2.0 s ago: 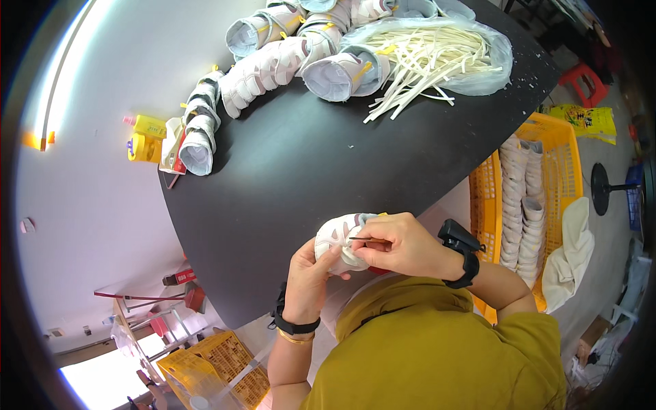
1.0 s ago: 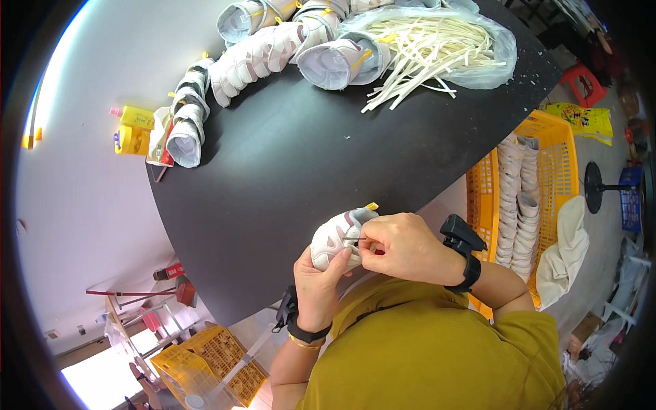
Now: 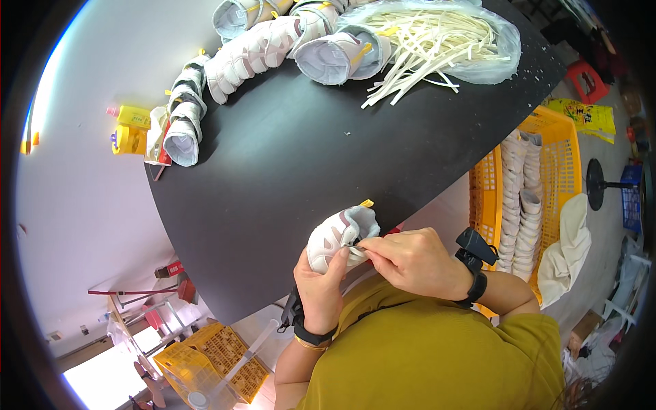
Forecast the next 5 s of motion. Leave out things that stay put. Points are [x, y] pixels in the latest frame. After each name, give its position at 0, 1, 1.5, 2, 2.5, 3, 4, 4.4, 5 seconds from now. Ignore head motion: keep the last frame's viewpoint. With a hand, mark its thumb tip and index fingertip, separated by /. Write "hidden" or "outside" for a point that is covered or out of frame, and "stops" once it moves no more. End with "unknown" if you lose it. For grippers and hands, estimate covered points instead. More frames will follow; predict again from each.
white and pink shoe upper: [340, 237] [340, 240] [332, 236] [317, 223] [340, 236] [339, 239] [335, 250] [338, 245] [337, 244]
wooden-handled awl: [360, 247] [356, 247] [341, 242] [372, 214] [362, 221] [351, 217] [352, 244] [371, 242] [375, 242]
left hand: [343, 249]/[335, 236] [341, 251]/[337, 241] [333, 248]/[332, 238] [308, 235]/[307, 222] [339, 241]/[336, 226] [343, 244]/[339, 231] [332, 260]/[334, 240] [335, 257]/[331, 241] [326, 247]/[328, 235]
right hand: [375, 255]/[365, 245] [373, 257]/[369, 251] [359, 251]/[364, 248] [364, 232]/[362, 222] [359, 233]/[357, 226] [358, 222]/[365, 214] [357, 246]/[364, 241] [370, 252]/[368, 244] [368, 258]/[369, 258]

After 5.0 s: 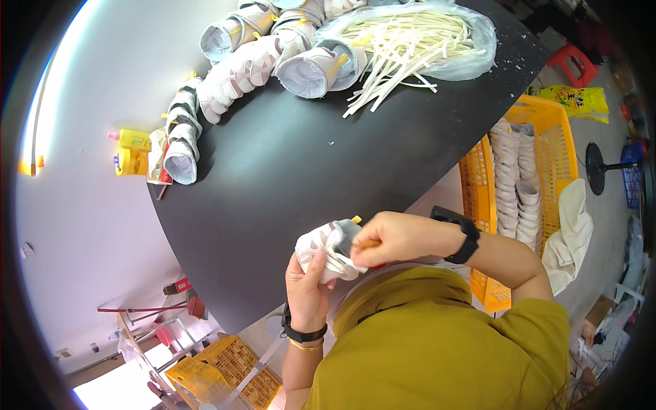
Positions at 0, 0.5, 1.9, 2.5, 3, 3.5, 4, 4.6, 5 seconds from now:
white and pink shoe upper: [329, 249] [324, 245] [319, 236] [324, 237] [324, 234] [323, 233] [318, 235] [315, 239] [305, 232]
wooden-handled awl: [365, 244] [352, 237] [354, 244] [359, 225] [362, 227] [361, 230] [353, 258] [344, 258] [327, 255]
left hand: [318, 252]/[320, 241] [329, 256]/[324, 243] [331, 268]/[332, 250] [340, 264]/[331, 245] [340, 259]/[332, 243] [339, 257]/[330, 245] [329, 258]/[319, 246] [329, 259]/[319, 248] [315, 254]/[312, 246]
right hand: [358, 260]/[361, 261] [335, 254]/[344, 253] [339, 257]/[341, 252] [339, 239]/[341, 239] [344, 236]/[347, 240] [345, 239]/[347, 240] [361, 263]/[357, 259] [355, 262]/[353, 269] [333, 253]/[337, 270]

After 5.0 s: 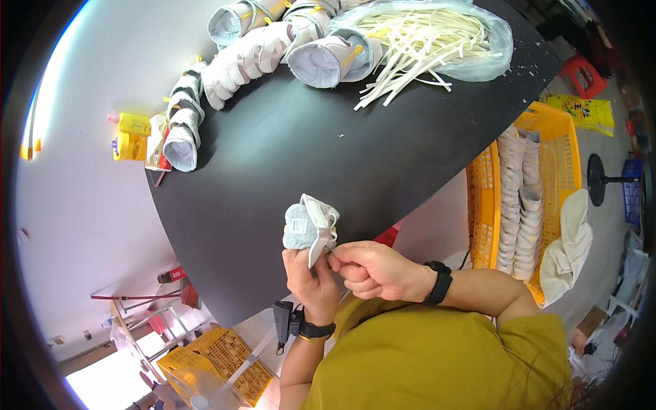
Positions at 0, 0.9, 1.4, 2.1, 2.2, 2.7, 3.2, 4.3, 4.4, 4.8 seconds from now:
white and pink shoe upper: [310, 227] [274, 228] [315, 238] [322, 234] [345, 248] [334, 232] [331, 233] [327, 228] [326, 228] [322, 229]
wooden-handled awl: [332, 252] [338, 247] [342, 244] [366, 234] [407, 215] [362, 254] hidden hidden hidden hidden
left hand: [319, 250]/[317, 241] [282, 249]/[279, 240] [320, 261]/[321, 248] [327, 268]/[328, 256] [335, 279]/[340, 264] [324, 262]/[323, 237] [320, 247]/[314, 222] [325, 234]/[304, 214] [325, 234]/[305, 214] [321, 230]/[306, 214]
right hand: [339, 250]/[342, 268] [344, 267]/[344, 265] [337, 255]/[333, 251] [375, 241]/[367, 230] [393, 227]/[375, 220] [370, 263]/[362, 260] [353, 231]/[353, 225] [337, 231]/[336, 226] [337, 230]/[335, 225] [338, 227]/[326, 216]

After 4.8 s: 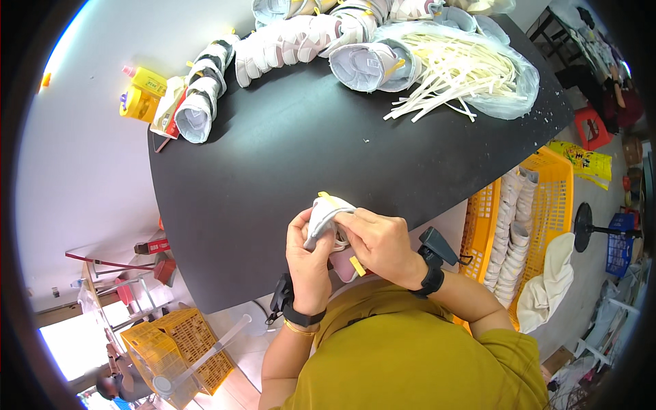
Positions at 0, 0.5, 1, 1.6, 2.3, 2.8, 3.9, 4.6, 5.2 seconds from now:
white and pink shoe upper: [331, 228] [330, 233] [345, 220] [342, 223] [333, 217] [336, 214] [336, 218] [334, 219] [338, 212]
left hand: [330, 229]/[316, 210] [319, 241]/[312, 212] [339, 235]/[316, 205] [335, 240]/[338, 218] [337, 232]/[332, 216] [334, 233]/[333, 217] [338, 227]/[336, 213] [333, 224]/[331, 222] [333, 219]/[336, 212]
right hand: [347, 229]/[339, 215] [348, 243]/[334, 232] [362, 221]/[370, 190] [356, 213]/[362, 200] [370, 242]/[361, 231] [370, 223]/[357, 210] [357, 232]/[355, 221] [359, 229]/[350, 217] [364, 225]/[353, 213]

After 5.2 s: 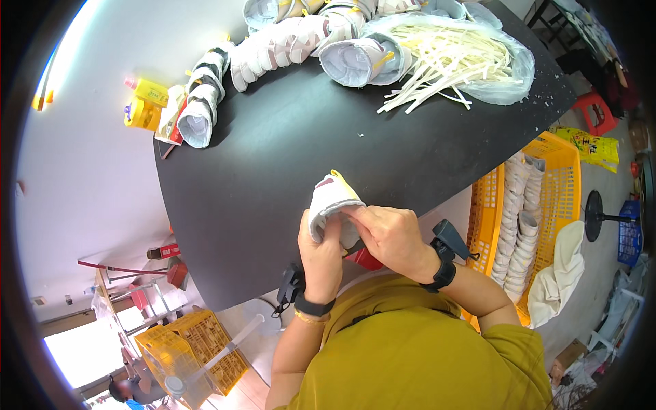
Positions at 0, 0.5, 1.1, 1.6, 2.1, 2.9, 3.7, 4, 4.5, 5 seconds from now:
white and pink shoe upper: [334, 208] [337, 220] [344, 247] [331, 250] [332, 245] [335, 261] [328, 242] [322, 236] [319, 258] [334, 266]
wooden-handled awl: hidden hidden hidden [383, 203] [351, 257] [357, 239] [371, 242] [383, 246] [363, 258] [368, 259]
left hand: [330, 215]/[332, 208] [309, 225]/[331, 212] [321, 254]/[319, 247] [317, 251]/[322, 242] [332, 252]/[331, 240] [328, 250]/[330, 245] [304, 245]/[313, 239] [298, 245]/[303, 236] [315, 266]/[308, 244] [333, 279]/[326, 255]
right hand: [361, 220]/[348, 208] [383, 255]/[374, 245] [370, 256]/[353, 235] [362, 230]/[358, 207] [348, 260]/[351, 248] [345, 261]/[355, 261] [354, 251]/[355, 237] [365, 245]/[363, 230] [343, 262]/[331, 258] [345, 268]/[337, 268]

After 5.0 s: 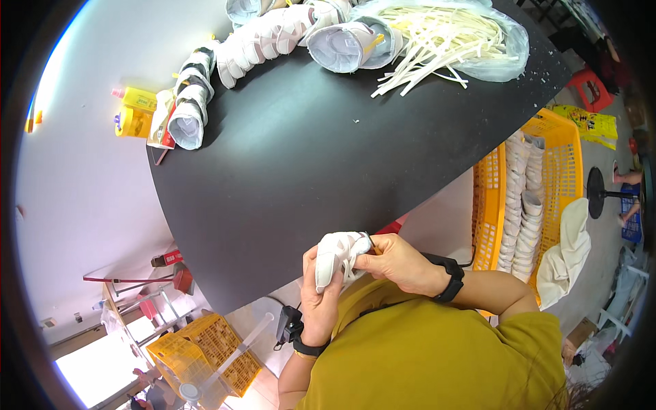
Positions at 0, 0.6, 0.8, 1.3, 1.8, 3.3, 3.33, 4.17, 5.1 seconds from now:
white and pink shoe upper: [339, 257] [340, 255] [335, 252] [355, 268] [307, 297] hidden hidden hidden hidden
wooden-handled awl: [374, 248] [368, 245] [369, 242] [386, 229] hidden [392, 175] [392, 184] [417, 127] hidden
left hand: [339, 271]/[331, 247] [334, 268]/[332, 249] [321, 259]/[323, 242] [355, 284]/[353, 254] [297, 279]/[309, 267] [275, 348]/[280, 349] [268, 348]/[273, 348] [285, 360]/[283, 359] [296, 367]/[308, 359]
right hand: [351, 259]/[343, 259] [351, 259]/[336, 247] [352, 257]/[342, 252] [359, 263]/[365, 253] [335, 306]/[322, 310] [373, 184]/[367, 183] [372, 190]/[366, 189] [401, 135]/[392, 139] [356, 59]/[343, 50]

